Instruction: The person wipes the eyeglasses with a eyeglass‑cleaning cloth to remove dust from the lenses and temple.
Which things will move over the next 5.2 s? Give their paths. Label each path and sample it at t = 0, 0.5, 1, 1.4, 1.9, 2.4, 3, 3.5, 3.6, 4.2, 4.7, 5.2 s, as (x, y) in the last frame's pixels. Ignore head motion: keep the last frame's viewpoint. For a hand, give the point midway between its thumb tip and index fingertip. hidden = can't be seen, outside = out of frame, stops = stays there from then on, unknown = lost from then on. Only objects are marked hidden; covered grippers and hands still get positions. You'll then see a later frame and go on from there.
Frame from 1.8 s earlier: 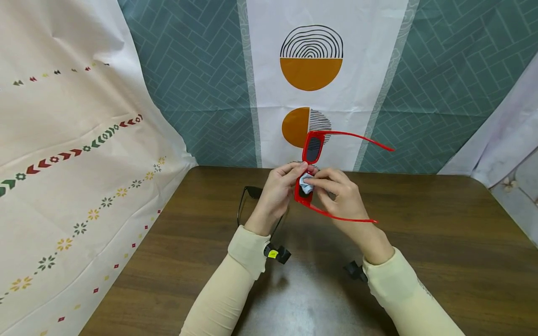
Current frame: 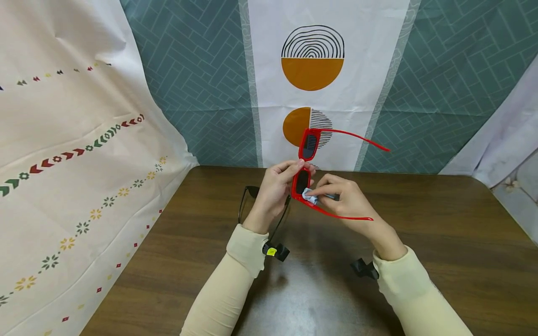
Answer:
red-framed sunglasses: (305, 164) (305, 164) (305, 168) (306, 170) (313, 171) (319, 175) (327, 186) (331, 193) (330, 194) stops
light blue cleaning cloth: (309, 196) (322, 188) (337, 181) (328, 184) (323, 194) (319, 209) (315, 234) (306, 263) (305, 267) (303, 277) (302, 285) (301, 286)
left hand: (304, 163) (304, 164) (304, 167) (305, 171) (310, 172) (317, 177) (325, 187) (330, 194) (330, 194) (327, 196) (328, 198) (329, 200)
right hand: (310, 198) (323, 190) (338, 181) (329, 187) (325, 196) (319, 212) (315, 236) (306, 264) (305, 268) (301, 278) (301, 285) (300, 288)

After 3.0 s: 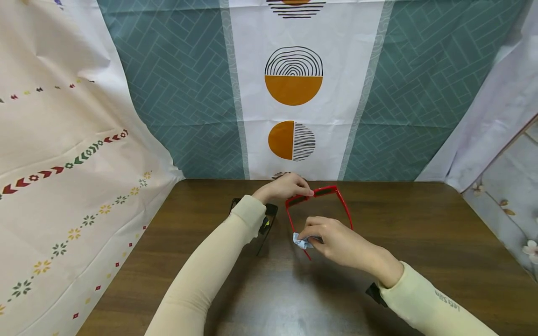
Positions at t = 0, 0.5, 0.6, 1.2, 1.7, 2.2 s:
red-framed sunglasses: (312, 195) (316, 202) (315, 202) stops
light blue cleaning cloth: (301, 242) (294, 271) (293, 276) (291, 286) (290, 294) (290, 295)
left hand: (309, 196) (314, 202) (314, 203) (312, 204) (313, 206) (314, 208)
right hand: (301, 244) (294, 273) (293, 277) (290, 287) (290, 294) (288, 297)

